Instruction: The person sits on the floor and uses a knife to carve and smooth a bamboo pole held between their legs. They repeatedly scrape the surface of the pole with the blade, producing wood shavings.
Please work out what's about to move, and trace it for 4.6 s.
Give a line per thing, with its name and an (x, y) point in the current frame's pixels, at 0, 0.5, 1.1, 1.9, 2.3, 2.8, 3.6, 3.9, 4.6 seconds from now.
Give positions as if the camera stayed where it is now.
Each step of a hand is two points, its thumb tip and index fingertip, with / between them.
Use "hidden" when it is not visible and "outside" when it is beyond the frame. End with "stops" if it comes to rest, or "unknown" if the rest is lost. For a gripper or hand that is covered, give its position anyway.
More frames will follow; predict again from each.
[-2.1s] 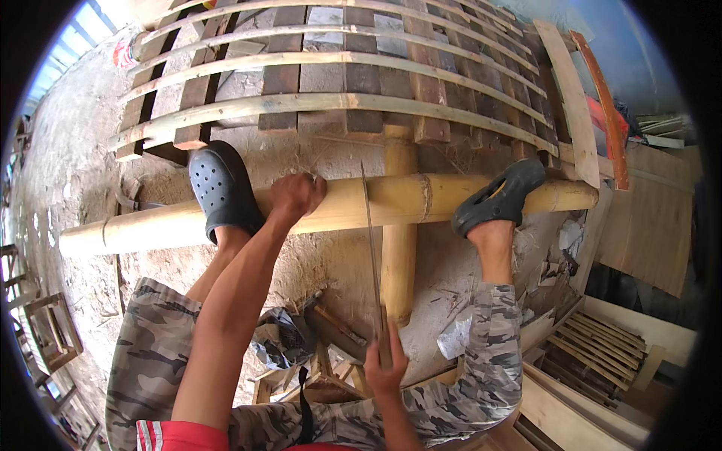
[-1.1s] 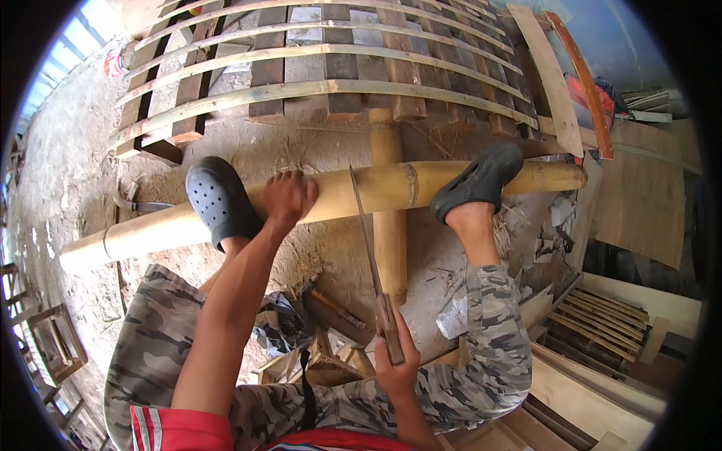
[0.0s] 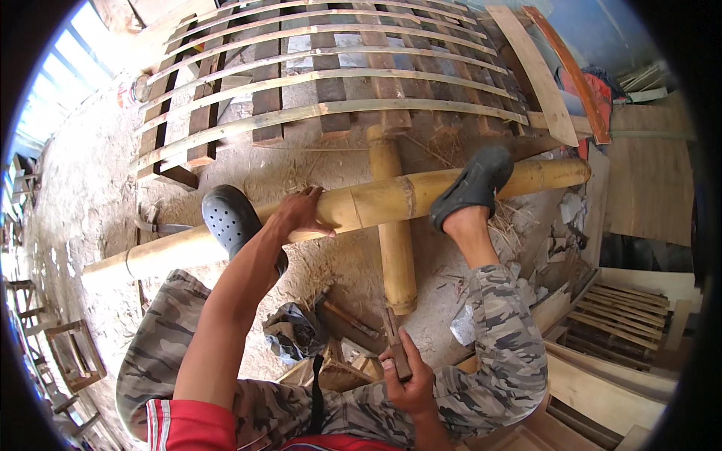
hand saw with wooden handle: (384, 291) (381, 299) (373, 266) (371, 276) (374, 272) (364, 253) (364, 196) (364, 254) (371, 272)
right hand: (388, 362)/(402, 329) (386, 368)/(399, 339) (374, 324)/(384, 295) (374, 332)/(386, 304) (382, 334)/(394, 301) (376, 316)/(386, 282) (368, 245)/(376, 216) (373, 316)/(380, 283) (378, 341)/(387, 303)

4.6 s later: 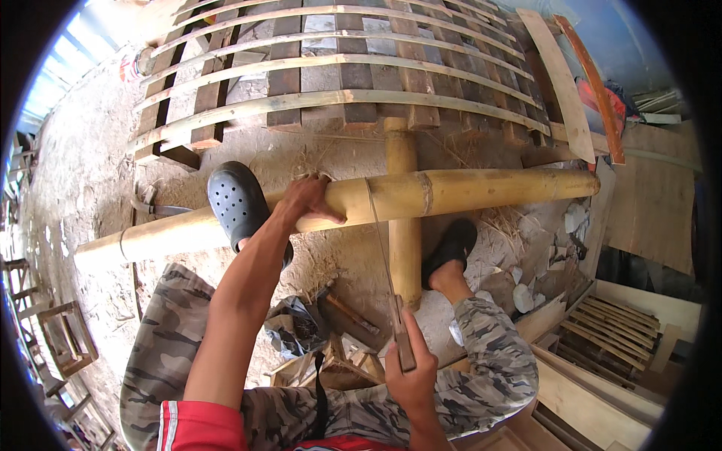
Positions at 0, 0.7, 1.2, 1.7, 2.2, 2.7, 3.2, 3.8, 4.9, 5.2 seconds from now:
hand saw with wooden handle: (389, 276) (385, 274) (388, 278) (378, 254) (377, 200) (373, 183) (377, 216) (389, 292) (386, 279) (384, 276)
left hand: (337, 220)/(326, 184) (338, 224)/(328, 189) (335, 223)/(324, 185) (337, 228)/(326, 185) (341, 218)/(332, 185) (345, 221)/(335, 185) (346, 229)/(330, 186) (344, 234)/(330, 186) stops
right hand: (391, 347)/(403, 310) (388, 316)/(399, 284) (387, 338)/(400, 298) (381, 311)/(395, 274) (380, 259)/(390, 228) (378, 223)/(387, 196) (383, 270)/(393, 236) (389, 355)/(405, 321) (389, 337)/(405, 301) (388, 331)/(400, 296)

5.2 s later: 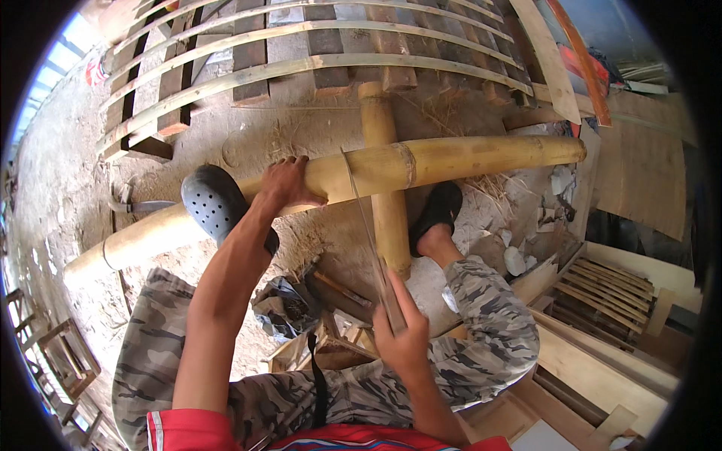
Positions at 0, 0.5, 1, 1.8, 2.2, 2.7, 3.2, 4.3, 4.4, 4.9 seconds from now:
hand saw with wooden handle: (372, 245) (350, 159) (353, 173) (380, 261) (436, 257) (410, 269) (387, 263) (374, 237) (372, 240) (355, 166)
long thick bamboo pole: (332, 177) (335, 175) (332, 181) (335, 162) (327, 170) (328, 167) (326, 166) (327, 166) (327, 166) (331, 162)
left hand: (323, 206)/(305, 162) (322, 204)/(306, 165) (325, 210)/(309, 161) (326, 172)/(304, 145) (376, 209)/(371, 178) (329, 187)/(304, 145) (318, 147)/(299, 150) (318, 141)/(299, 157) (316, 142)/(297, 158) (322, 189)/(309, 136)
right hand: (381, 302)/(390, 265) (351, 201)/(361, 173) (358, 226)/(368, 200) (386, 323)/(399, 293) (440, 330)/(464, 290) (418, 339)/(433, 302) (387, 342)/(411, 296) (382, 307)/(393, 274) (381, 311)/(391, 278) (359, 213)/(368, 175)

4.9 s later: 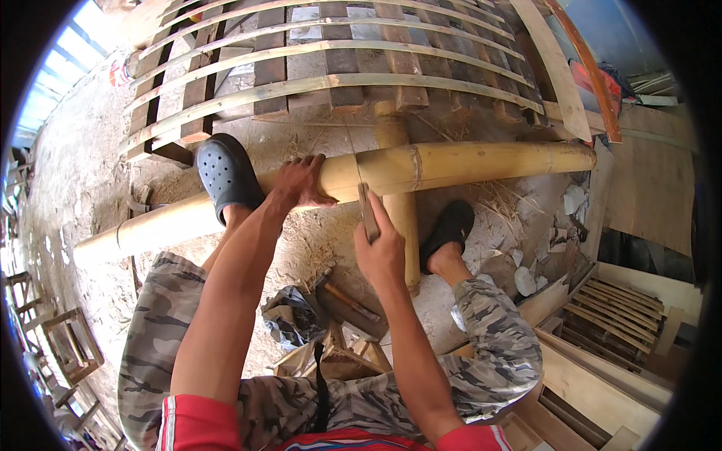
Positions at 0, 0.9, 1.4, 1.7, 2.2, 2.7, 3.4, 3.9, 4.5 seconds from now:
hand saw with wooden handle: (361, 183) (366, 258) (382, 252) (378, 263) (365, 221) (363, 181) (361, 176) (368, 189) (365, 193)
right hand: (364, 229)/(374, 192) (368, 313)/(380, 276) (387, 324)/(396, 293) (383, 325)/(393, 295) (372, 285)/(383, 257) (368, 228)/(375, 199) (366, 221)/(376, 196) (366, 243)/(377, 215) (372, 254)/(382, 228)

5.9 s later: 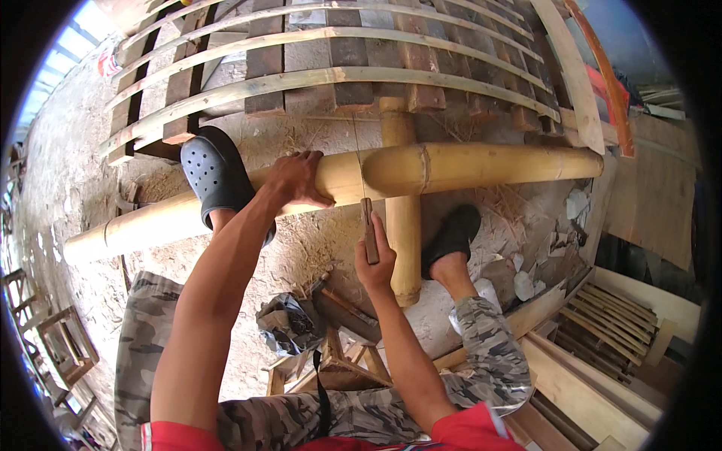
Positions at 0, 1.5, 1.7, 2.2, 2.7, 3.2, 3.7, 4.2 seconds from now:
hand saw with wooden handle: (364, 192) (365, 240) (370, 246) (374, 274) (362, 248) (362, 190) (356, 158) (362, 171)
long thick bamboo pole: (343, 178) (328, 177) (333, 180) (331, 179) (323, 178) (335, 180) stops
right hand: (365, 244)/(377, 218) (374, 315)/(386, 281) (376, 307)/(389, 275) (379, 338)/(388, 298) (376, 318)/(388, 282) (360, 251)/(374, 219) (358, 198)/(370, 168) (368, 221)/(379, 188)

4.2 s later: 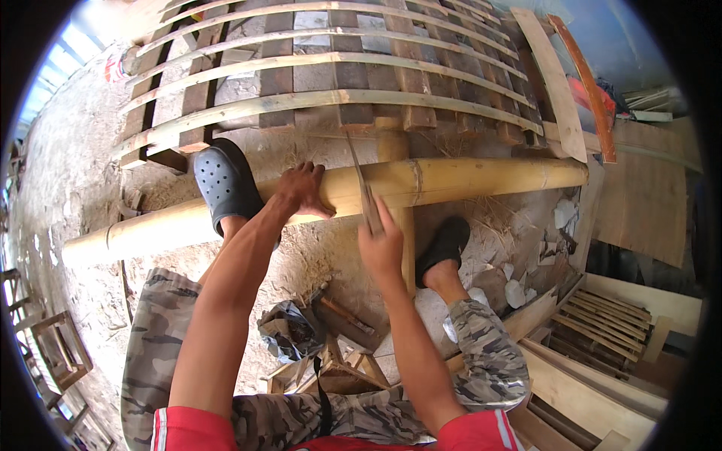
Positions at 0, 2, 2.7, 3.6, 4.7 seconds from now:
hand saw with wooden handle: (362, 184) (362, 228) (368, 263) (359, 166) (357, 205)
right hand: (367, 229)/(377, 199) (364, 282)/(377, 251) (375, 336)/(387, 303) (357, 190)/(367, 170) (351, 262)/(373, 227)

